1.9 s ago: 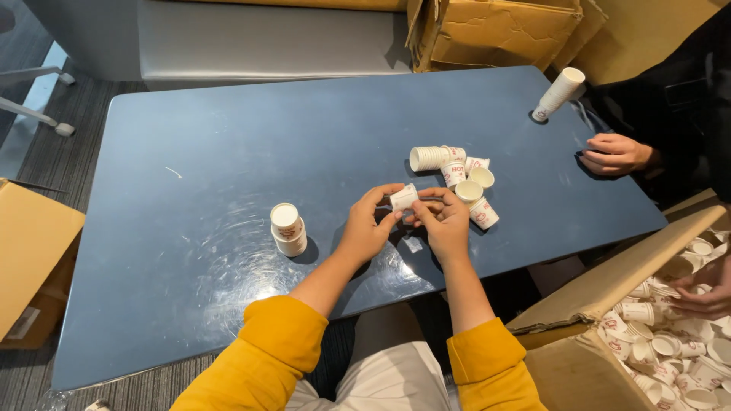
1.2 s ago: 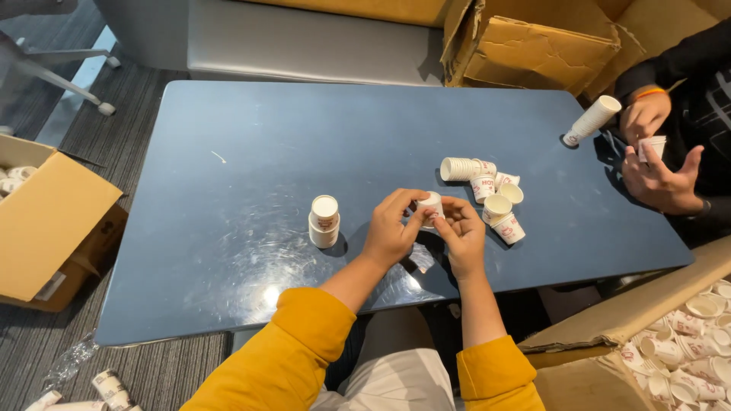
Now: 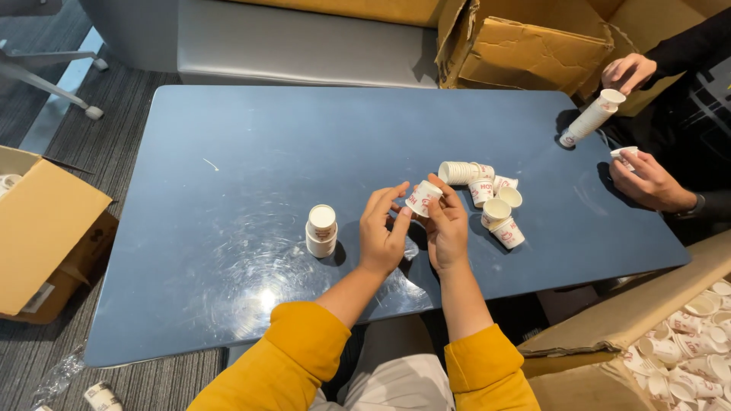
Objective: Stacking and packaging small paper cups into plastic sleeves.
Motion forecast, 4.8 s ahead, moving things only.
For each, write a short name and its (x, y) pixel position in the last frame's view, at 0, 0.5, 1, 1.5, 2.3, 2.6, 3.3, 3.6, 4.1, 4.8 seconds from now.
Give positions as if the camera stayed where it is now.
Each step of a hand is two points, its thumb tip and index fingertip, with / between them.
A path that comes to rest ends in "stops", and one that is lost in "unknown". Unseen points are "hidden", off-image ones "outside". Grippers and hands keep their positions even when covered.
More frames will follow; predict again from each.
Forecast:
white paper cup with red print: (424, 199) (422, 216) (424, 214) (422, 218) (433, 222) (428, 222) (438, 238) (422, 227) (363, 197) (336, 195)
left hand: (406, 208)/(408, 186) (407, 213)/(417, 194) (417, 233)/(422, 195) (419, 235)/(423, 197) (433, 242)/(432, 202) (433, 244)/(427, 203) (441, 259)/(437, 215) (422, 250)/(416, 209) (344, 213)/(350, 185) (321, 206)/(322, 189)
right hand: (434, 197)/(432, 177) (439, 210)/(429, 191) (436, 215)/(435, 196) (435, 217)/(437, 205) (455, 218)/(451, 212) (448, 222)/(446, 210) (454, 247)/(456, 223) (434, 233)/(440, 212) (359, 211)/(382, 183) (346, 212)/(349, 181)

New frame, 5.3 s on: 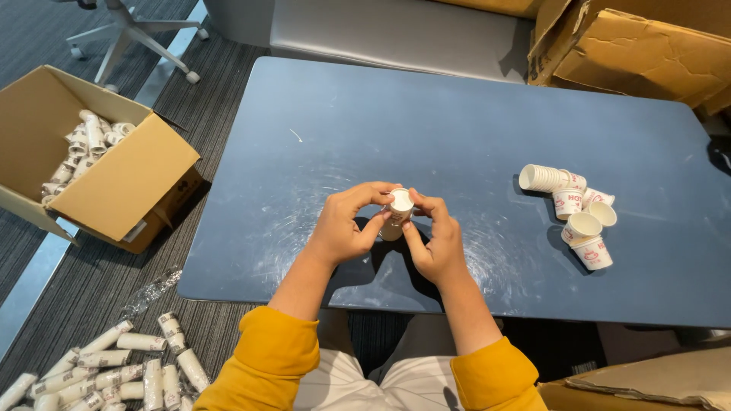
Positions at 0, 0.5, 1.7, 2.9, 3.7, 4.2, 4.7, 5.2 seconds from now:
white paper cup with red print: (593, 253) (593, 253) (496, 241) (429, 200) (394, 204) (399, 209) hidden hidden
white paper cup with red print: hidden hidden hidden (519, 236) (519, 236) (513, 237) (432, 190) (406, 192)
left hand: (387, 212)/(387, 202) (387, 215)/(385, 204) (492, 255)/(492, 229) (415, 219)/(420, 184) (382, 217)/(390, 189) (474, 263)/(481, 229) (418, 202)/(429, 177) (387, 198)/(399, 178)
right hand: (406, 222)/(411, 195) (570, 234)/(611, 225) (494, 255)/(511, 229) (437, 216)/(453, 182) (402, 218)/(406, 191) (503, 238)/(529, 215) (428, 209)/(443, 173) (412, 203)/(413, 181)

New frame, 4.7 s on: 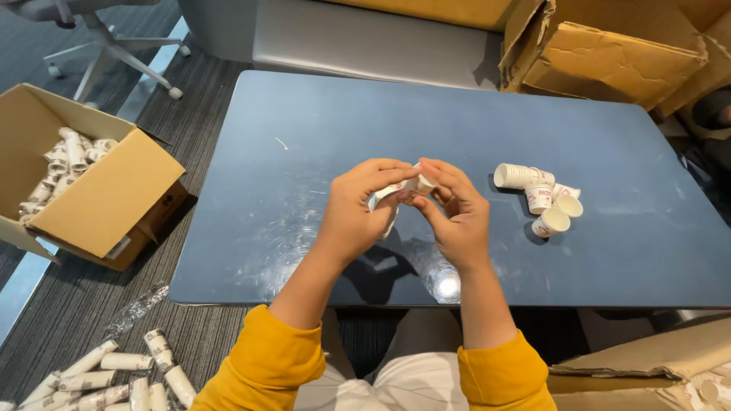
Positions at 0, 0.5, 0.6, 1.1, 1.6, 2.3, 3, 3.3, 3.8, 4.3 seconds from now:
white paper cup with red print: (418, 183) (393, 187) (394, 188) (395, 201) stops
left hand: (406, 194)/(415, 169) (376, 193)/(387, 173) (374, 194)/(386, 174) (380, 218)/(386, 180) (390, 234)/(380, 194) (394, 246)/(379, 192) (389, 244)/(377, 200) (389, 245)/(377, 201) (390, 241)/(378, 195) (400, 248)/(371, 172)
right hand: (415, 201)/(427, 167) (400, 197)/(399, 177) (397, 199)/(399, 179) (393, 223)/(407, 186) (415, 244)/(419, 218) (416, 248)/(414, 229) (416, 247)/(417, 228) (419, 252)/(428, 226) (509, 249)/(523, 233) (552, 222)/(558, 220)

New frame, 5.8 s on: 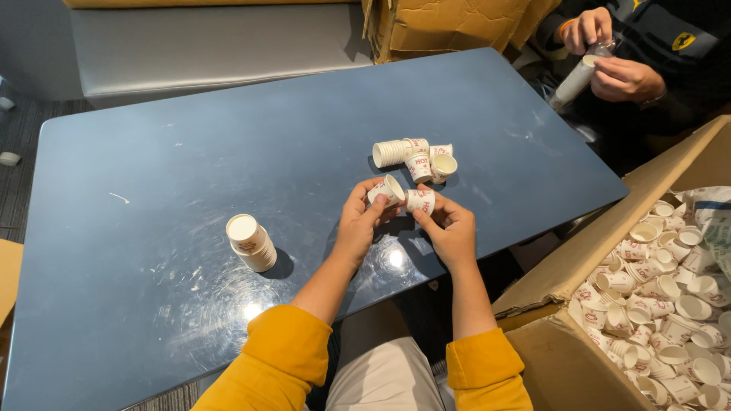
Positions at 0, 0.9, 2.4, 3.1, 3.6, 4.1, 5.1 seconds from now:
white paper cup with red print: (386, 192) (385, 196) (253, 213) (252, 224) (248, 235) (248, 235) hidden
white paper cup with red print: (420, 201) (428, 198) (403, 220) (403, 220) (403, 220) (425, 210) (228, 246)
left hand: (382, 193)/(388, 181) (390, 203)/(373, 183) (210, 249)/(203, 215) (213, 251)/(210, 226) (212, 269)/(201, 242) (368, 268)/(360, 232) (248, 273)/(211, 240)
right hand: (418, 209)/(422, 194) (420, 208)/(448, 191) (254, 240)/(253, 197) (252, 244)/(241, 218) (261, 257)/(258, 218) (413, 222)/(431, 197) (265, 248)/(268, 205)

